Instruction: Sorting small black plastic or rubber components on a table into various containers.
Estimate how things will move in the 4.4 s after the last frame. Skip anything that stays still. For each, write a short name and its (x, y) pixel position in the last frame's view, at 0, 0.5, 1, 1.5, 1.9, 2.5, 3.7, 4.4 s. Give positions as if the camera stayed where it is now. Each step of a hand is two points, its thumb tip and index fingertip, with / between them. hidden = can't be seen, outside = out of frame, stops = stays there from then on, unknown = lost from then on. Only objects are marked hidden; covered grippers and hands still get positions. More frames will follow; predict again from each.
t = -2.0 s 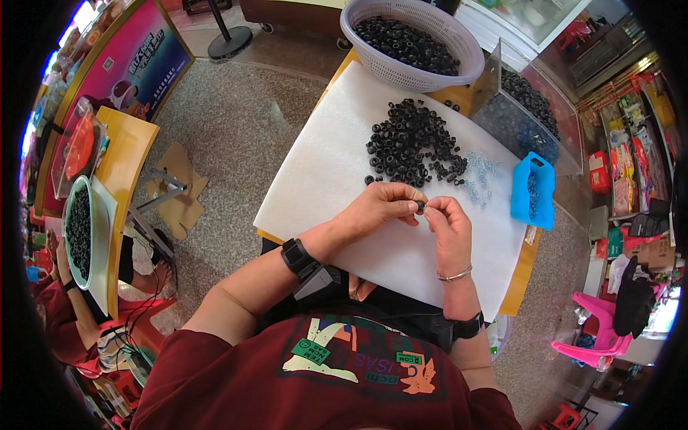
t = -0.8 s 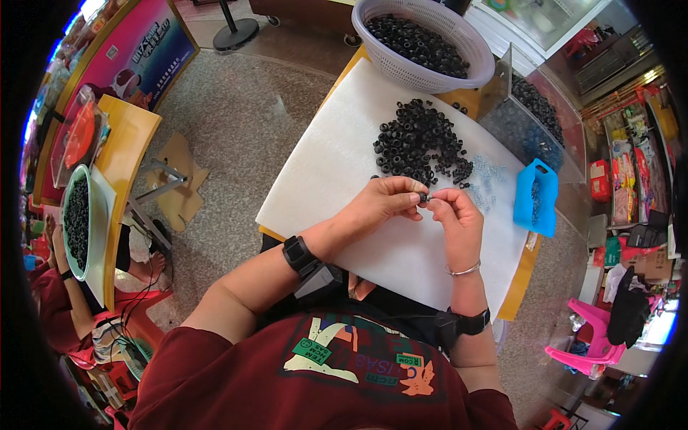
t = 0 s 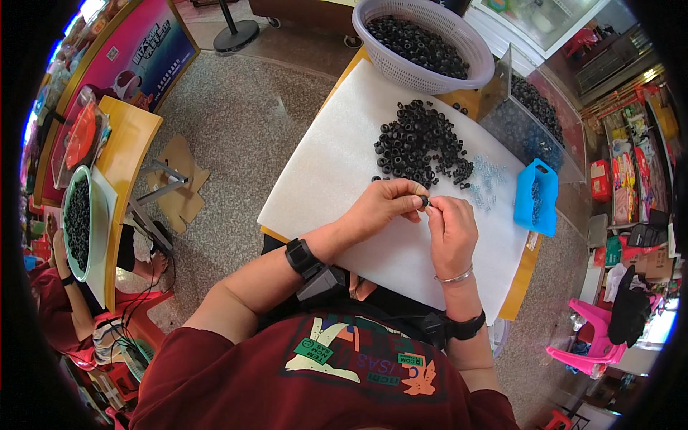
right hand: (433, 210)/(435, 200) (426, 212)/(429, 203) (425, 214)/(427, 206) (439, 201)/(443, 189) (540, 109)/(547, 102) (432, 180)/(436, 176) (455, 212)/(456, 205) (428, 213)/(430, 203)

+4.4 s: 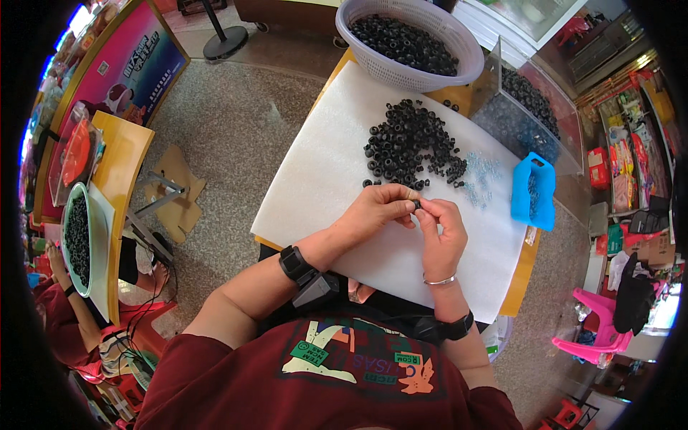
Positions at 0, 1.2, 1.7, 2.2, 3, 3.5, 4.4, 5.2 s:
right hand: (422, 214)/(423, 204) (425, 202)/(425, 193) (428, 208)/(427, 199) (425, 213)/(426, 203) (418, 218)/(419, 206) (418, 216)/(418, 202) (500, 120)/(504, 110) (419, 206)/(422, 192)

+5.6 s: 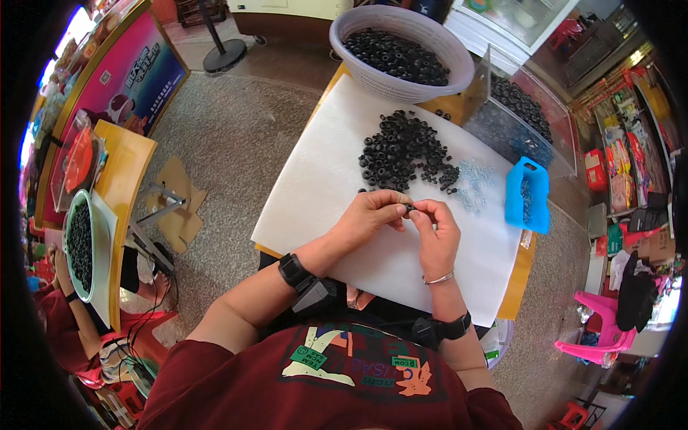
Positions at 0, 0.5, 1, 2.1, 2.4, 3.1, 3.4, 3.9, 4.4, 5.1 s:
left hand: (404, 207)/(410, 205) (399, 209)/(406, 206) (403, 212)/(409, 208) (401, 203)/(409, 202) (400, 203)/(408, 200) (403, 206)/(409, 203) (404, 208)/(410, 207) (404, 208)/(410, 209) (407, 215)/(412, 224) (403, 208)/(412, 201)
right hand: (415, 214)/(416, 205) (448, 214)/(451, 206) (456, 204)/(458, 197) (412, 215)/(412, 209) (438, 205)/(437, 195) (418, 212)/(415, 201) (417, 215)/(416, 206) (416, 216)/(415, 210) (408, 229)/(412, 213) (412, 217)/(412, 204)

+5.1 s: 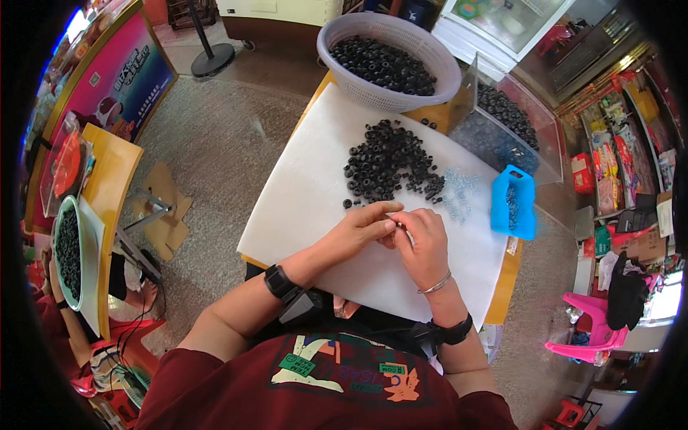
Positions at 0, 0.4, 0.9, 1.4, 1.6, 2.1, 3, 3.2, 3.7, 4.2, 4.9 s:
small black ring: hidden hidden hidden (406, 209) (402, 218) (398, 221) (390, 219) (391, 220) (392, 223) (392, 226) (394, 228)
small clear blue plastic piece: hidden hidden hidden hidden hidden hidden hidden (461, 223) (440, 224) stops
small clear blue plastic piece: hidden hidden hidden hidden hidden hidden hidden hidden hidden (464, 226) (448, 231)
left hand: (391, 218)/(400, 211) (406, 260)/(414, 246) (402, 263)/(390, 263) (392, 220)/(392, 223) (392, 215)/(395, 208) (392, 220)/(402, 214) (383, 220)/(390, 215) (386, 221)/(392, 216) (386, 224)/(394, 220) (387, 227)/(395, 222) (390, 229)/(395, 229)
right hand: (400, 227)/(401, 214) (512, 111)/(518, 104) (391, 215)/(394, 207) (410, 213)/(407, 204) (407, 221)/(404, 212) (406, 226)/(408, 220) (463, 224)/(466, 221) (461, 227)/(464, 223) (469, 220)/(474, 211) (465, 231)/(468, 226) (452, 237)/(454, 232)

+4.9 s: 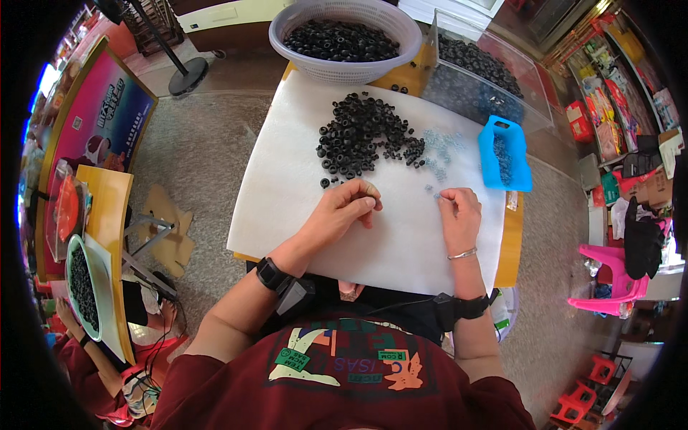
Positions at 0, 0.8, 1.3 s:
small clear blue plastic piece: (439, 196) (407, 190) (408, 181)
left hand: (372, 202)/(378, 202) (398, 194)/(395, 185) (401, 184)/(400, 179)
right hand: (444, 201)/(445, 195) (414, 191)/(415, 188) (412, 180)/(414, 185)

